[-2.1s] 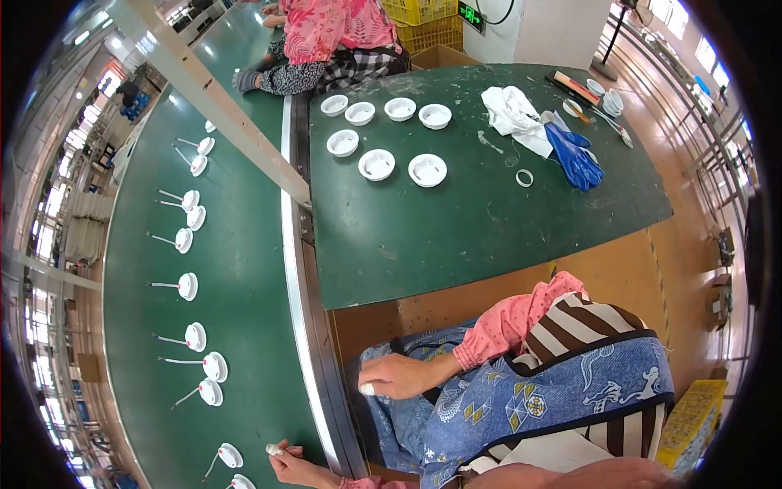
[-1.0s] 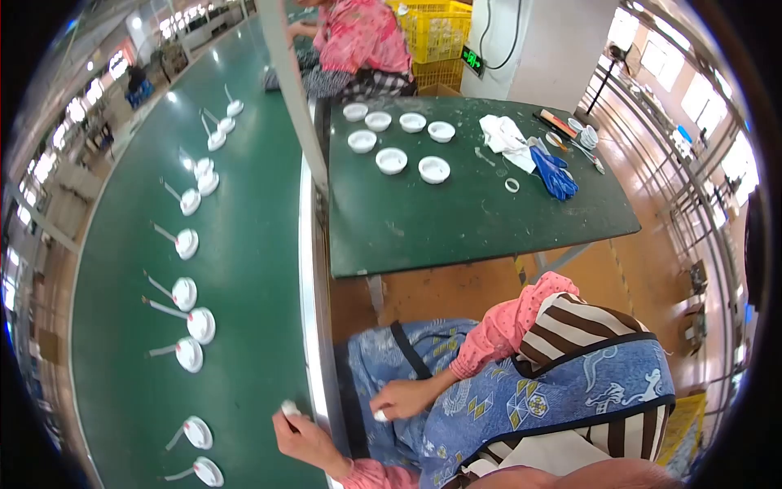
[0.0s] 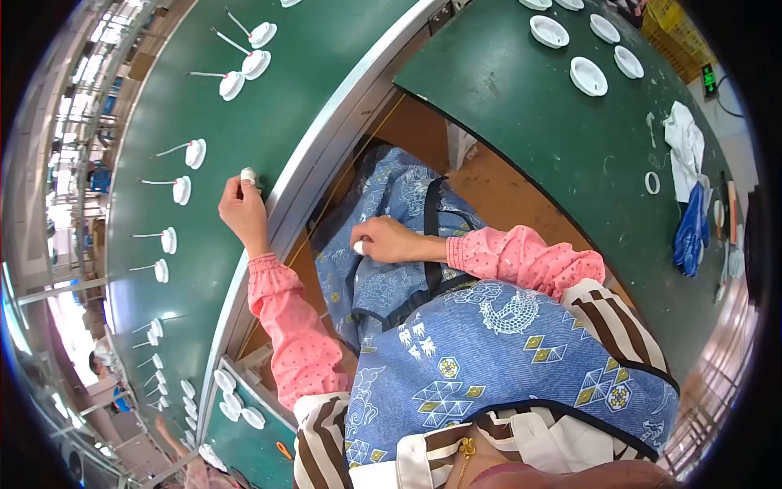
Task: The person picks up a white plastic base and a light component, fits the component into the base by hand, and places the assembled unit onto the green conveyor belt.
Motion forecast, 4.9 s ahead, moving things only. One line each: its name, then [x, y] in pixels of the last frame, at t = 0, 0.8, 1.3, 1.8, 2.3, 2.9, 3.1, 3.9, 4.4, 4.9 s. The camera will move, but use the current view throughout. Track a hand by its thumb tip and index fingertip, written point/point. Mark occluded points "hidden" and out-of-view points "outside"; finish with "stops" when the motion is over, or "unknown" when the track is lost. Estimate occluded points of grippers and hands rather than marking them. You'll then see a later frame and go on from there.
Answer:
left hand: [245, 174]/[251, 177] [216, 221]/[224, 217] [209, 276]/[218, 272] [209, 270]/[215, 272] [212, 271]/[212, 271] [212, 269]/[212, 272] [213, 270]/[212, 273] stops
right hand: [362, 247]/[356, 247] [367, 234]/[363, 234] [320, 241]/[315, 244] [227, 183]/[213, 181] [205, 183]/[190, 185] [213, 207]/[198, 213] [219, 217]/[206, 222] [228, 227]/[219, 232] stops

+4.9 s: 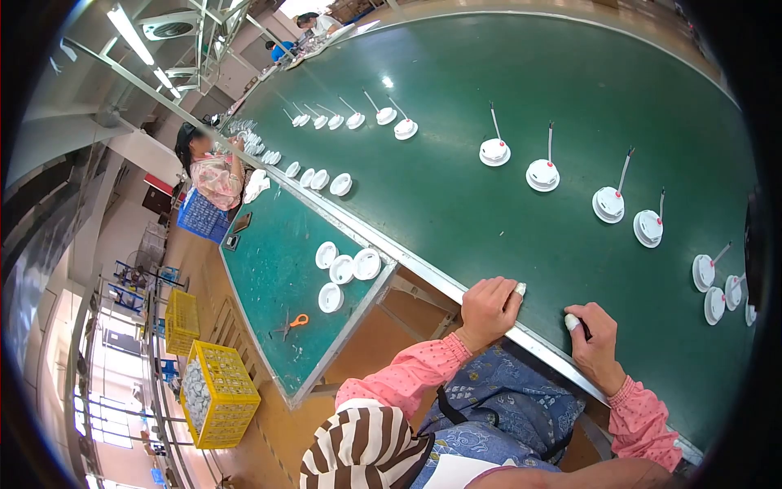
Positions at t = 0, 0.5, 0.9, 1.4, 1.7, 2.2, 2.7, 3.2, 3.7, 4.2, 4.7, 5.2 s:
left hand: [516, 291]/[516, 286] [517, 290]/[515, 287] [516, 290]/[515, 287] [517, 290]/[514, 287] [515, 289]/[513, 288] [552, 311]/[559, 305] outside [506, 368]/[519, 349] [511, 267]/[511, 264] [511, 273]/[509, 269] stops
right hand: [575, 321]/[572, 313] [574, 321]/[572, 313] [574, 320]/[572, 313] [575, 319]/[573, 312] [578, 314]/[576, 307] [618, 294]/[620, 282] [631, 285]/[628, 282] [622, 288]/[622, 279] [616, 291]/[615, 283] [612, 294]/[612, 286] [610, 295]/[610, 286] [557, 325]/[547, 317]

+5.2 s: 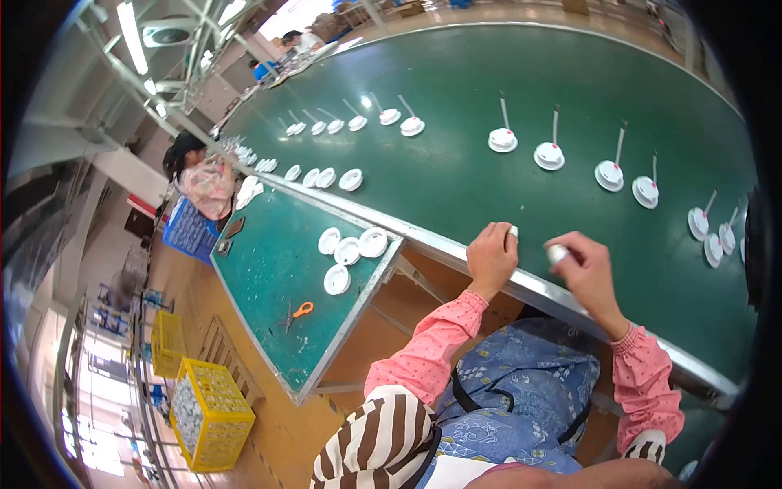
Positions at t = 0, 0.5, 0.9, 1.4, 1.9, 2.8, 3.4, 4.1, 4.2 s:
right hand: [561, 256]/[551, 250] [394, 427]/[391, 403] [410, 438]/[417, 426] [505, 465]/[477, 470] [570, 478]/[566, 482] [579, 259]/[574, 245] [575, 249]/[569, 241] [568, 257]/[562, 248] [568, 256]/[561, 248]

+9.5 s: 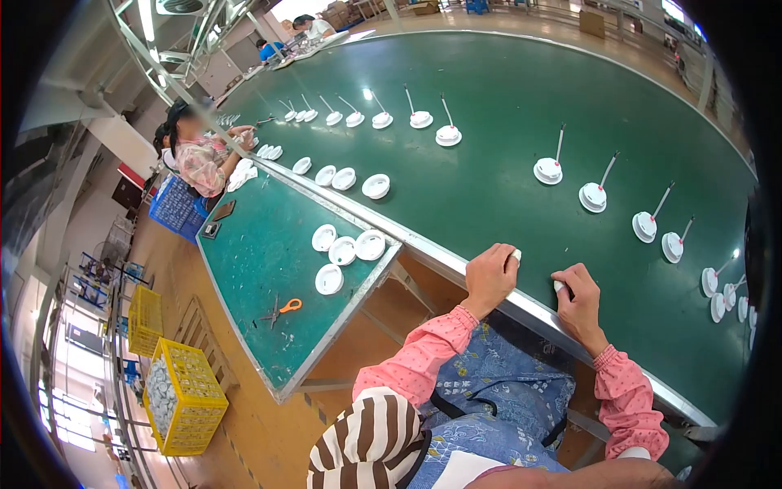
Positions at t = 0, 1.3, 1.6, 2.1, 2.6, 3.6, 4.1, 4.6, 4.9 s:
right hand: [563, 283]/[559, 278] [547, 263]/[541, 257] [547, 274]/[541, 267] [542, 281]/[534, 273] [541, 282]/[533, 277] [551, 265]/[545, 260] stops

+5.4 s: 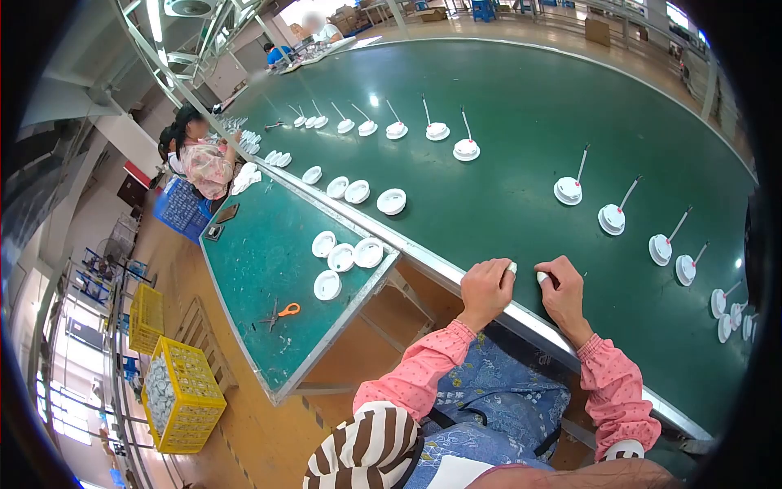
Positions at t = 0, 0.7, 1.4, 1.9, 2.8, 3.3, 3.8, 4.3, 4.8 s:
right hand: [546, 275]/[541, 269] [547, 271]/[542, 264] [438, 469]/[399, 477] [402, 478]/[385, 484] [410, 479]/[370, 467] [405, 485]/[375, 466] [463, 481]/[441, 486] [452, 450]/[420, 444] [431, 472]/[390, 463]

